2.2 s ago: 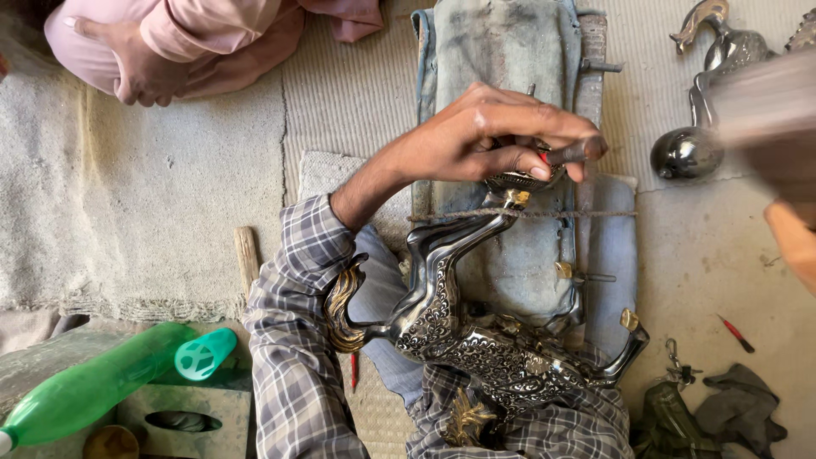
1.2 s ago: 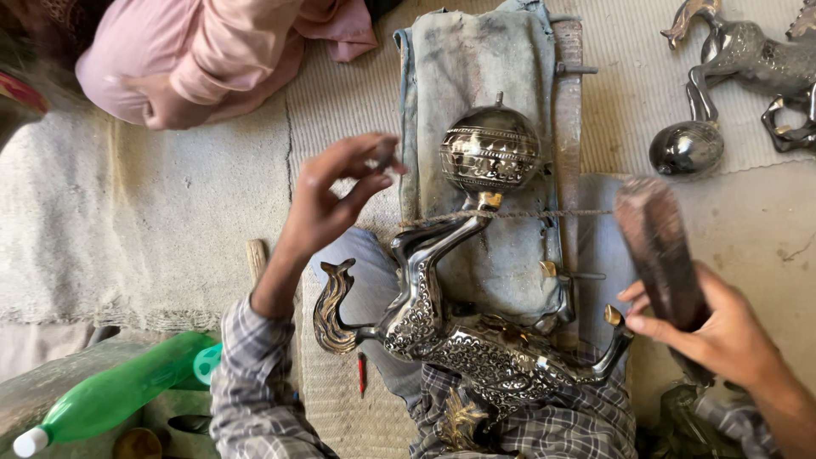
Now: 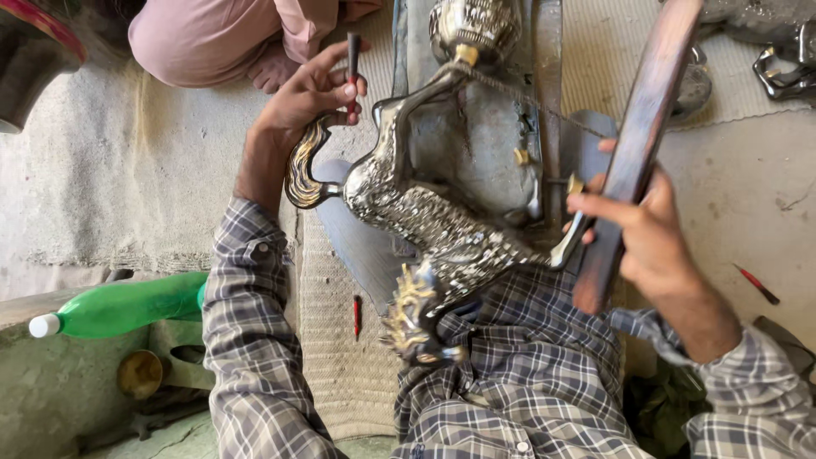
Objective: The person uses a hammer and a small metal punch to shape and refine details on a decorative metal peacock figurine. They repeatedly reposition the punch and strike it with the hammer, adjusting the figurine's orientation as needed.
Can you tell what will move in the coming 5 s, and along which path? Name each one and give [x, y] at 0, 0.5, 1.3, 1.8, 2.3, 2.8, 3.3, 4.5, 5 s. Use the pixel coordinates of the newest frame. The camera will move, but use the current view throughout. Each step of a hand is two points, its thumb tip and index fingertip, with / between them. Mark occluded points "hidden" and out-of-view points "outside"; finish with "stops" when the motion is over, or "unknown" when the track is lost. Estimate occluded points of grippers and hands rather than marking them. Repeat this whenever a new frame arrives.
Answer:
dark wooden mallet stick: [636, 150] [578, 296] [649, 242] [623, 228] [647, 214] [597, 211] [667, 217] [662, 208] [610, 220]
small metal punch with red band: [352, 77] [359, 191] [552, 146] [540, 174] [534, 178] [531, 179] [533, 186] [543, 183] [543, 185]
engraved metal horse figurine on a ball: [414, 210] [410, 299] [406, 274] stops
left hand: [375, 82]/[385, 22] [363, 193]/[376, 158] [527, 158]/[565, 122] [516, 194]/[562, 142] [507, 200]/[551, 150] [506, 202]/[549, 157] [507, 204]/[549, 161] [514, 198]/[567, 157] [518, 201]/[563, 162]
right hand: [575, 204]/[602, 149] [535, 341]/[552, 297] [584, 281]/[607, 254] [574, 268]/[597, 258] [601, 245]/[635, 225] [592, 250]/[632, 208] [598, 250]/[652, 201] [596, 249]/[637, 210] [603, 250]/[637, 211]

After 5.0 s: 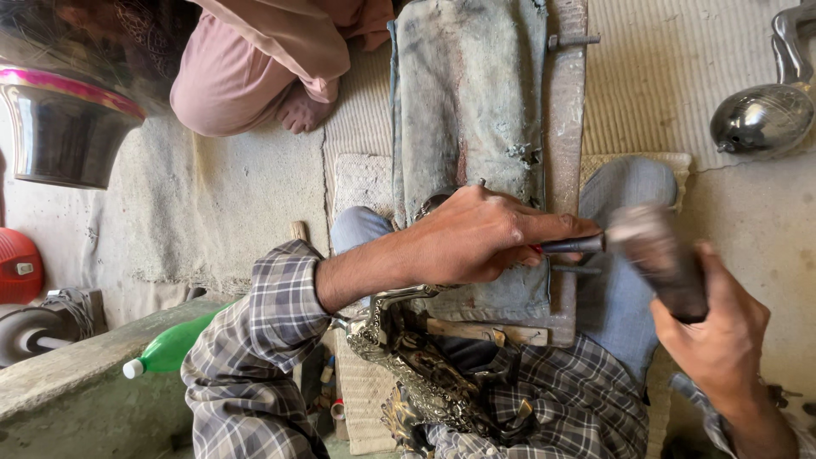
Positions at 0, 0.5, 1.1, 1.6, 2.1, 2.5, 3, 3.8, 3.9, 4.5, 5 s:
dark wooden mallet stick: [663, 261] [710, 247] [738, 310] [757, 330] [753, 334] [723, 272] [728, 267] [687, 246] [723, 248] [722, 247] [675, 248]
small metal punch with red band: [567, 245] [565, 230] hidden hidden hidden [521, 221] [560, 225] [564, 235] stops
left hand: [540, 258]/[591, 222] [541, 246]/[587, 202] outside unknown
right hand: [652, 293]/[696, 257] [655, 282]/[718, 238] [648, 292]/[750, 270] [643, 294]/[747, 279] [643, 294]/[754, 281] [630, 302]/[656, 292] [640, 303]/[692, 280] [659, 282]/[741, 237] [658, 284]/[731, 240] [659, 287]/[722, 241] [656, 284]/[714, 238]

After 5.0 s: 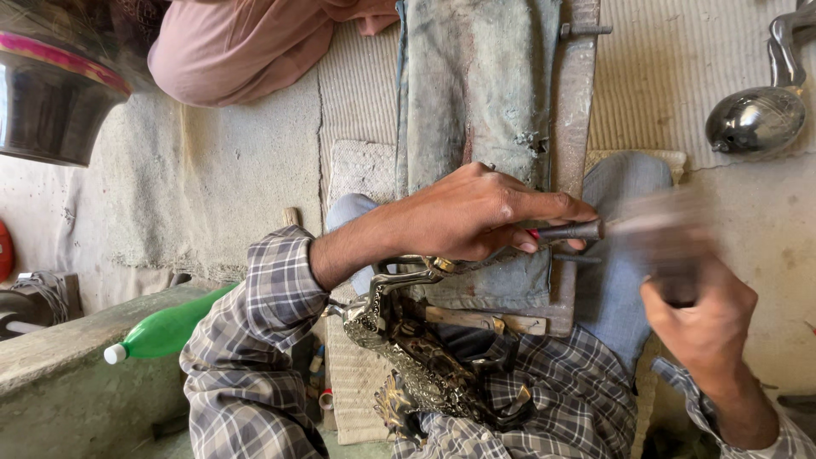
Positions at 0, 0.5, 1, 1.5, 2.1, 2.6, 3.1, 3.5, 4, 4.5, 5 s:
dark wooden mallet stick: [666, 245] [648, 235] [677, 257] [752, 252] [753, 224] [663, 244] [741, 226] [653, 234] [660, 228] [758, 188] [664, 227]
left hand: [539, 250]/[589, 207] [539, 248]/[586, 200] [526, 246]/[573, 205] [525, 241]/[575, 215] [527, 242]/[586, 223] [533, 242]/[593, 223] [538, 243]/[588, 203] [543, 242]/[596, 211] [530, 243]/[577, 202] [529, 244]/[576, 212] [532, 242]/[583, 216]
right hand: [645, 279]/[703, 235] [651, 271]/[675, 245] [609, 281]/[637, 265] [654, 272]/[752, 231] [660, 270]/[758, 210] [663, 279]/[706, 241] [653, 274]/[705, 227] [648, 272]/[692, 221] [673, 272]/[717, 234] [662, 247]/[734, 199] [702, 258]/[726, 214]

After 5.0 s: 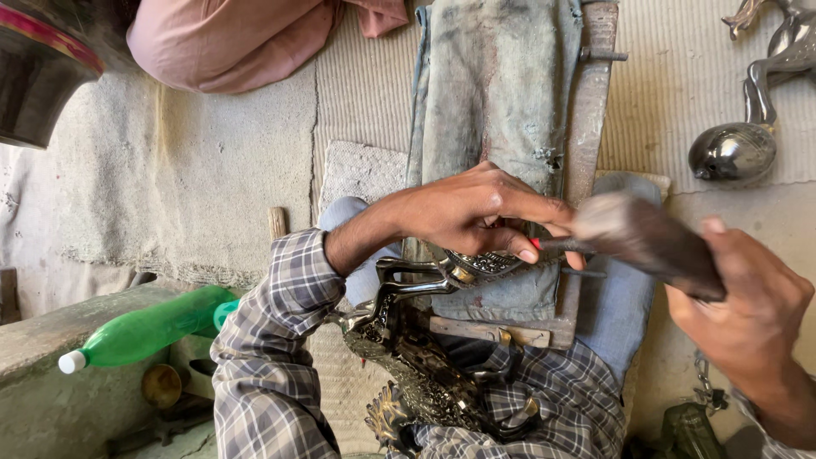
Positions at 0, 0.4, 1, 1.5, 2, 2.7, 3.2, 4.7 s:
dark wooden mallet stick: [650, 245] [652, 250] [755, 273] [736, 232] [775, 234] [669, 256] [789, 253] [793, 310]
small metal punch with red band: [558, 244] [555, 245] [577, 232] [564, 219] [563, 240] [556, 246] [570, 248] [563, 227]
left hand: [532, 255]/[584, 231] [538, 255]/[593, 234] [544, 247]/[592, 216] [538, 245]/[583, 204] [533, 261]/[588, 225] [538, 266]/[585, 242] [538, 265]/[598, 240] [533, 251]/[584, 209]
right hand: [682, 276]/[710, 236] [682, 275]/[706, 236] [680, 267]/[707, 267] [689, 276]/[725, 249] [692, 269]/[779, 202] [720, 284]/[729, 237] [711, 288]/[727, 266] [769, 296]/[797, 282]

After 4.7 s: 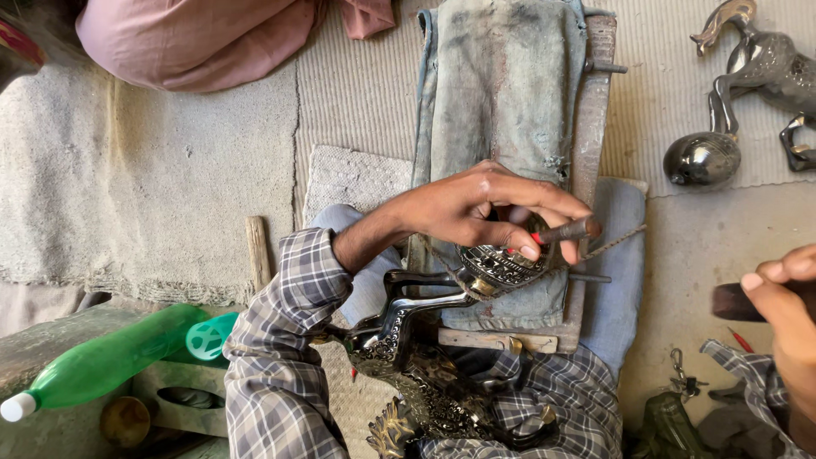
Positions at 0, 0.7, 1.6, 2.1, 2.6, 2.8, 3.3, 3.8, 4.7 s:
dark wooden mallet stick: [759, 302] [741, 228] [796, 242] [689, 240] [693, 238] [692, 246] [737, 272] [807, 316] [694, 242]
small metal punch with red band: [562, 232] [569, 239] [575, 239] [565, 240] [580, 244] [584, 246] [563, 230] [570, 235] [544, 240]
left hand: [533, 256]/[584, 215] [539, 259]/[594, 225] [540, 260]/[595, 224] [548, 252]/[601, 222] [553, 262]/[613, 223] [551, 260]/[610, 227] [536, 255]/[582, 218] [540, 257]/[586, 228] [534, 261]/[571, 249]
right hand: [736, 290]/[763, 277] [712, 272]/[747, 235] [734, 271]/[746, 266] [743, 276]/[753, 246] [723, 281]/[738, 272] [717, 289]/[746, 247] [654, 291]/[730, 266] [800, 299]/[793, 315] [767, 262]/[764, 247]

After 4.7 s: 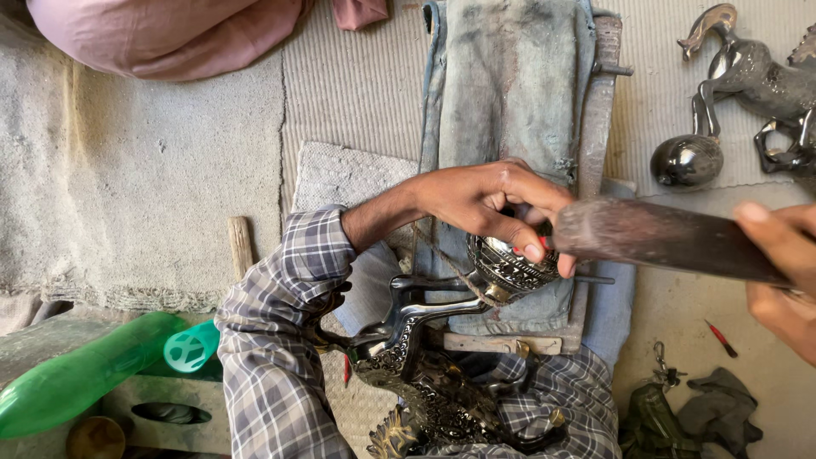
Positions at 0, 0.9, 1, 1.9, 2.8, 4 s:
dark wooden mallet stick: [676, 240] [715, 224] [731, 216] [685, 223] [553, 223] [536, 212]
small metal punch with red band: [548, 242] [569, 239] [570, 241] [561, 200] hidden hidden
left hand: [538, 263]/[576, 251] [541, 259]/[599, 238] [538, 257]/[588, 237] [554, 219]/[587, 179] [469, 254]/[448, 209] [488, 262]/[495, 210]
right hand: [744, 259]/[740, 245] [736, 252]/[745, 246] [732, 251]/[744, 246] [686, 268]/[723, 222] [659, 228]/[578, 203] [654, 211]/[565, 189]

